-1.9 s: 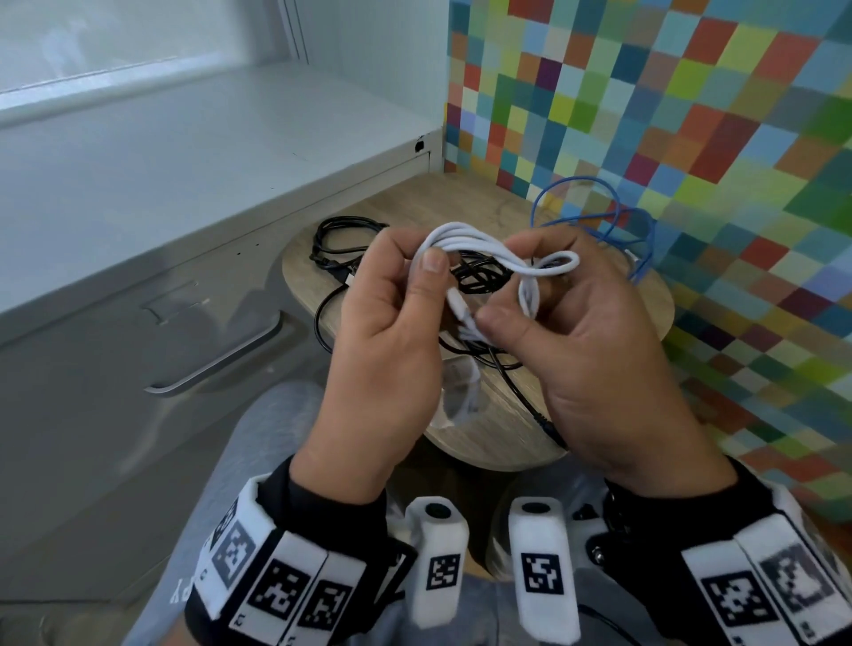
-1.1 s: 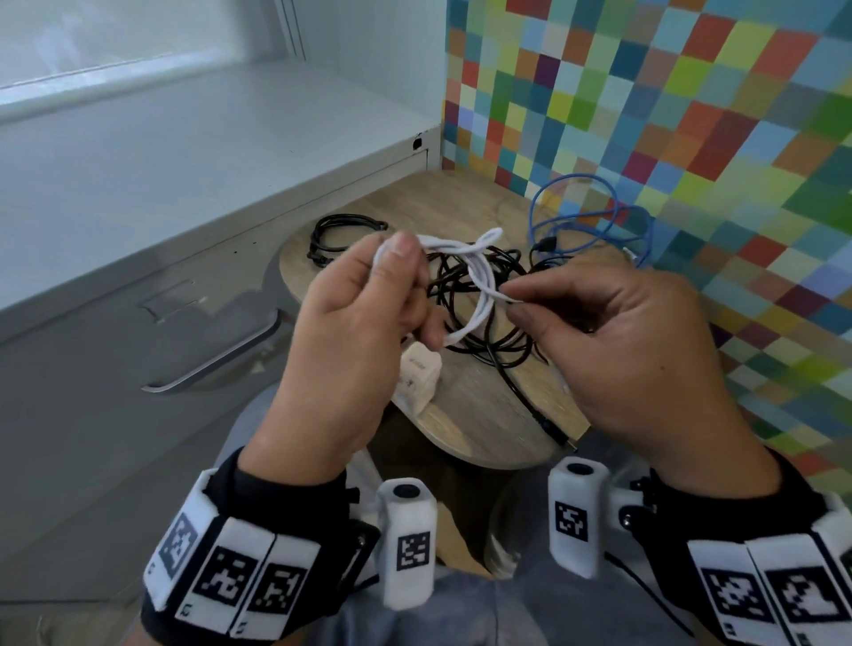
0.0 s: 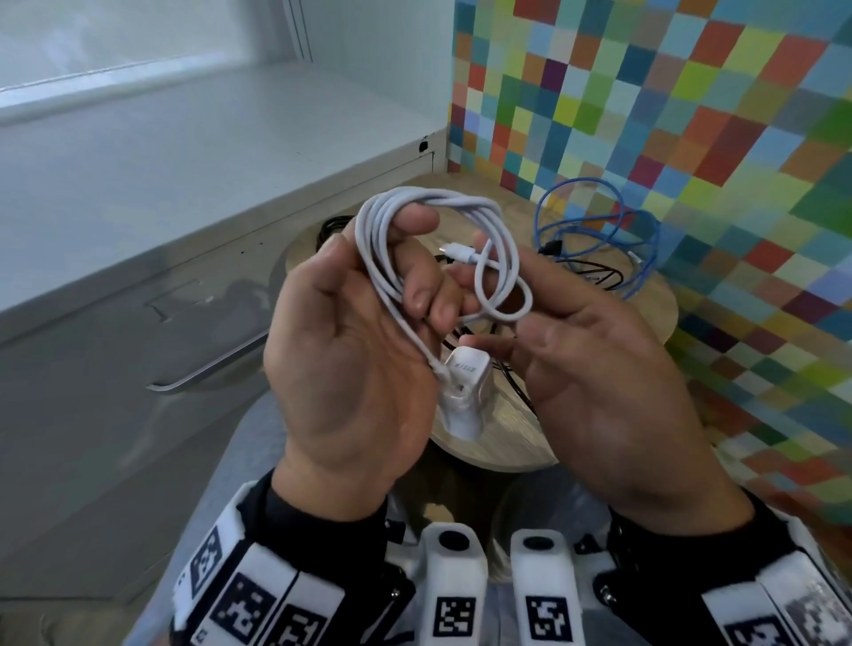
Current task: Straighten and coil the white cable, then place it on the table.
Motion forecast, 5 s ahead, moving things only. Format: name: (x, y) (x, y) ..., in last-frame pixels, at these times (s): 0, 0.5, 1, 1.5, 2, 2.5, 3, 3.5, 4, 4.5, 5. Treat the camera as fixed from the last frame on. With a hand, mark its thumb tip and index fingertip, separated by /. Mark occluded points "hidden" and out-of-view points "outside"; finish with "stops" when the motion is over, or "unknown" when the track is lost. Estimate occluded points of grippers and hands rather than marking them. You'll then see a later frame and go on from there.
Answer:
white cable with charger plug: (439, 260) (465, 264) (497, 263) (506, 260) (521, 259) (448, 244) (472, 251) (480, 258) (352, 184) (445, 88) (360, 215)
left hand: (353, 244)/(440, 236) (391, 248)/(454, 244) (434, 254)/(477, 274) (442, 256)/(485, 276) (462, 262)/(503, 268) (382, 232)/(422, 239) (411, 245)/(474, 242) (431, 254)/(467, 234) (312, 166)/(337, 144) (432, 82)/(433, 94) (340, 205)/(332, 226)
right hand: (507, 329)/(479, 251) (481, 337)/(468, 284) (511, 314)/(502, 269) (514, 306)/(531, 216) (501, 305)/(514, 273) (496, 336)/(498, 307) (481, 309)/(470, 249) (524, 285)/(559, 188) (440, 259)/(427, 199) (413, 255)/(404, 217) (421, 254)/(418, 219)

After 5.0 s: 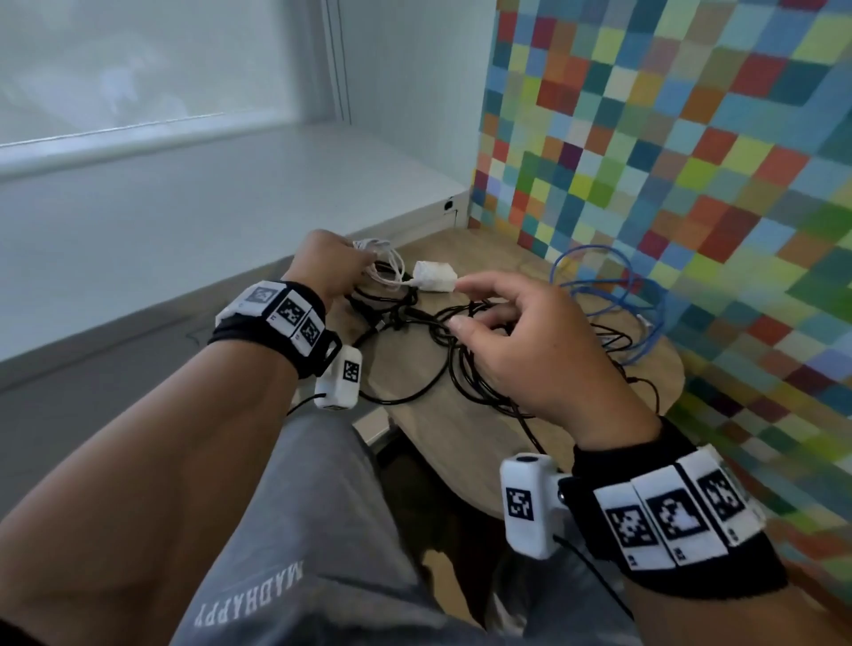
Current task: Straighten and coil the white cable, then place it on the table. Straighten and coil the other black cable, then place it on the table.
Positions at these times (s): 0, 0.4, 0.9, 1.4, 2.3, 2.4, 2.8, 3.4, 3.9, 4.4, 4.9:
white cable with charger plug: (390, 266) (396, 278) (404, 282) stops
thin black cable with inline switch: (608, 344) (608, 344) (608, 344) (583, 358) (620, 328) (631, 304) (557, 345) (524, 385) (514, 370) (520, 385) (521, 402)
thick black cable with barrel plug: (473, 360) (473, 360) (510, 358) (529, 377) (498, 324) stops
left hand: (373, 256)/(363, 274) (373, 267)/(360, 266) (497, 357)/(494, 322) (483, 365)/(500, 341) (474, 347)/(457, 296) (456, 337)/(453, 296) (534, 361)/(524, 320) (502, 378)/(513, 345) (503, 380)/(481, 332) (495, 379)/(510, 344) (511, 393)/(523, 353)
right hand: (452, 314)/(452, 284) (559, 293)/(560, 267) (505, 375)/(533, 293) (541, 360)/(539, 325) (634, 274)/(625, 280) (657, 237)/(645, 239) (582, 280)/(565, 268) (568, 361)/(562, 304) (577, 351)/(572, 343) (560, 372)/(551, 367) (539, 386)/(550, 397)

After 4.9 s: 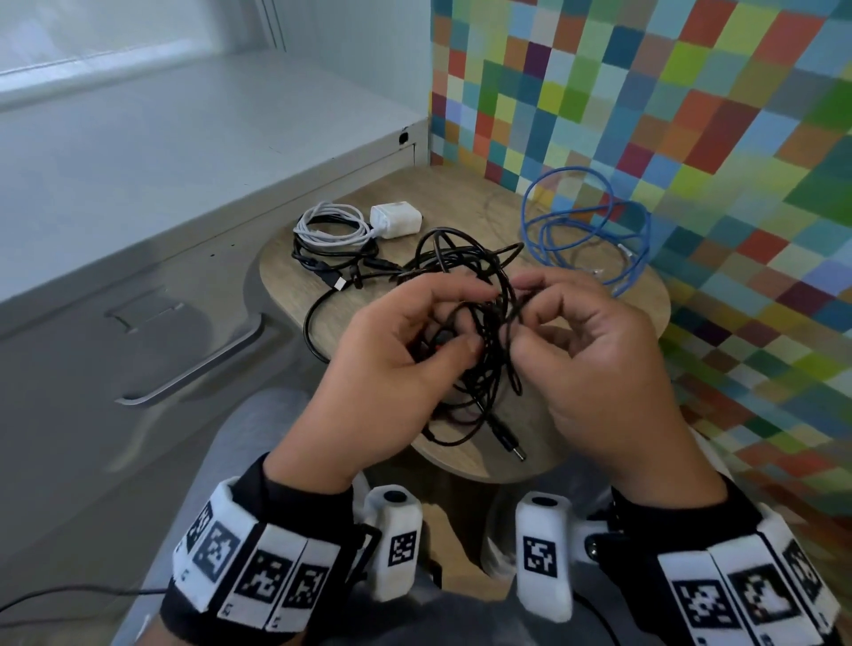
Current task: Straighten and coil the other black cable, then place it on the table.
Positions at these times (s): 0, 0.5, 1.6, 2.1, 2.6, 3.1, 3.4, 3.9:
thin black cable with inline switch: (477, 353) (502, 386) (544, 373) (551, 381) (557, 363) (552, 296) (519, 312) (497, 336)
left hand: (476, 343)/(487, 295) (392, 274)/(425, 240) (483, 323)/(494, 299) (503, 359)/(512, 328) (480, 353)/(490, 299) (380, 255)/(404, 300) (398, 264)/(437, 297) (466, 295)/(493, 301)
right hand: (506, 332)/(519, 344) (557, 303)/(548, 265) (579, 302)/(583, 296) (601, 305)/(605, 303) (616, 295)/(625, 289) (664, 272)/(673, 260) (612, 292)/(623, 260) (506, 317)/(505, 270)

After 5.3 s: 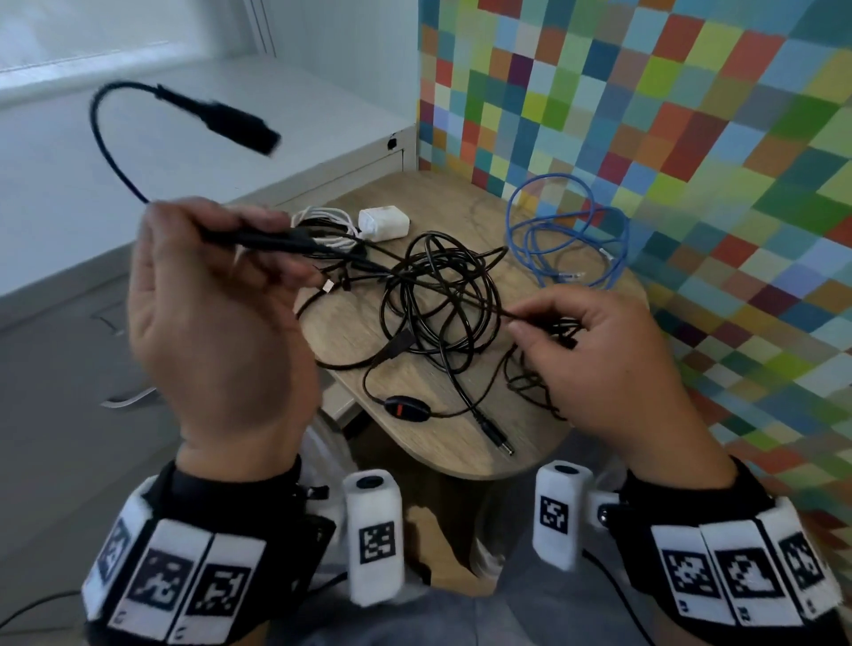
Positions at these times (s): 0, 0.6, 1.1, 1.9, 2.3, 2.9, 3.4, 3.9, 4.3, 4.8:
thin black cable with inline switch: (426, 326) (471, 339) (460, 363) (459, 307) (470, 325) (451, 315) (465, 323) (493, 326) (494, 329) (397, 320)
left hand: (206, 219)/(240, 233) (486, 324)/(469, 236) (383, 287)/(396, 310) (232, 216)/(256, 246) (313, 219)/(341, 249) (284, 222)/(314, 239) (384, 317)/(413, 244) (439, 355)/(429, 359) (447, 307)/(425, 346) (239, 201)/(277, 238)
right hand: (504, 323)/(502, 324) (485, 304)/(477, 278) (496, 329)/(499, 317) (657, 269)/(660, 237) (556, 312)/(557, 273) (516, 306)/(506, 298) (515, 308)/(497, 292) (583, 282)/(567, 269) (570, 286)/(552, 279) (598, 287)/(598, 243)

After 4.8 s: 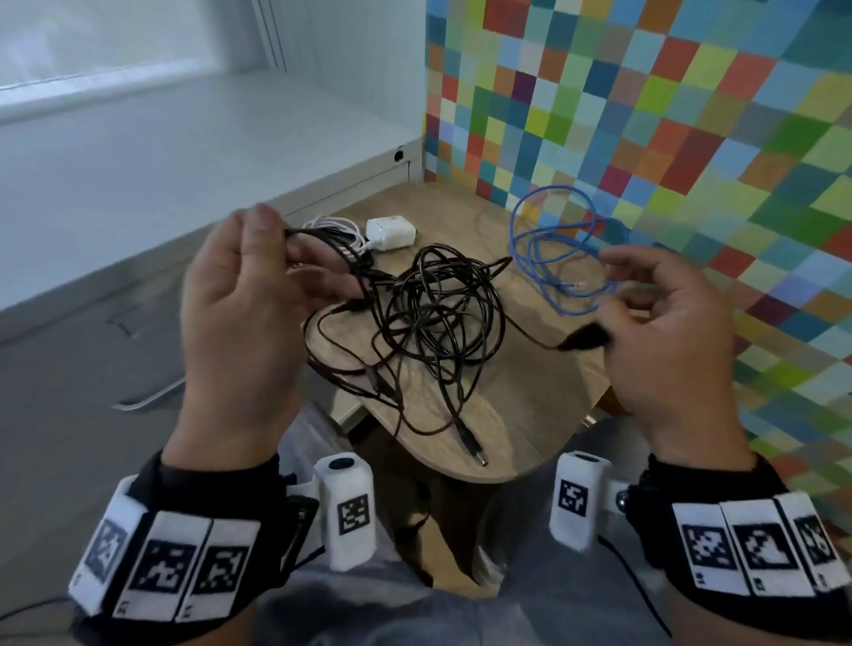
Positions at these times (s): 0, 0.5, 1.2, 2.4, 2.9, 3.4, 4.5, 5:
thin black cable with inline switch: (406, 326) (434, 301) (490, 339) (445, 273) (446, 276) (414, 318) (411, 245) (414, 224)
left hand: (260, 213)/(294, 248) (224, 184)/(284, 221) (529, 379)/(504, 293) (262, 243)/(275, 246) (223, 241)/(227, 241) (331, 238)/(335, 246) unknown
right hand: (599, 296)/(598, 254) (470, 331)/(465, 314) (499, 312)/(497, 285) (635, 296)/(661, 221) (668, 264)/(709, 201) (584, 307)/(582, 292) (684, 238)/(664, 239) (692, 256)/(697, 241)

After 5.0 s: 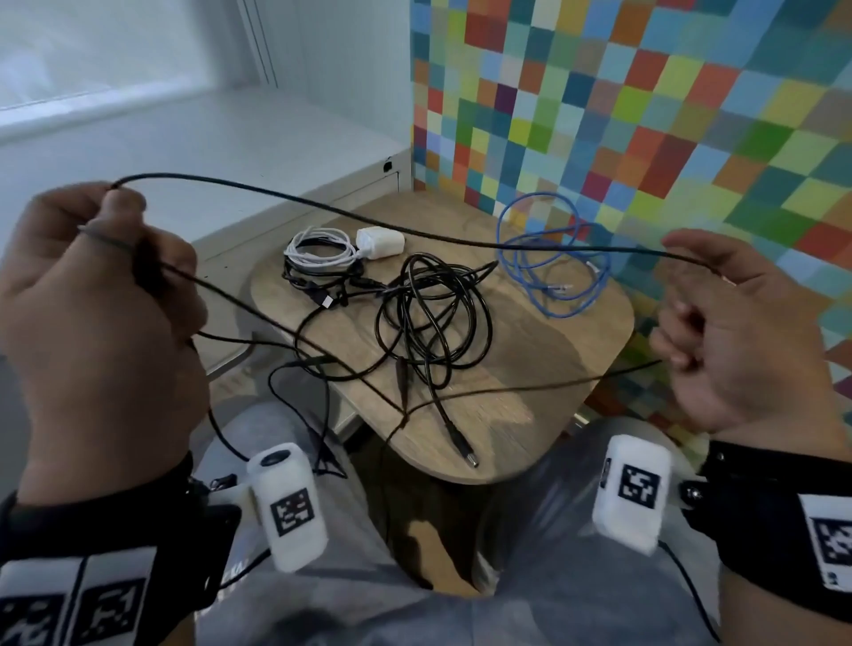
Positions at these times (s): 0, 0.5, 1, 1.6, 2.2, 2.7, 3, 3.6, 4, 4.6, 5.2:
thin black cable with inline switch: (399, 233) (411, 223) (440, 233) (443, 289) (571, 277) (477, 321) (491, 262) (476, 318) (489, 316) (484, 291) (461, 324)
right hand: (665, 258)/(669, 243) (729, 250)/(734, 230) (605, 256)/(617, 195) (432, 295)/(421, 268) (716, 244)/(692, 214) (420, 348)/(437, 187) (571, 274)/(563, 253) (480, 330)/(452, 306) (559, 312)/(532, 303) (536, 282)/(527, 283) (487, 330)/(479, 327)

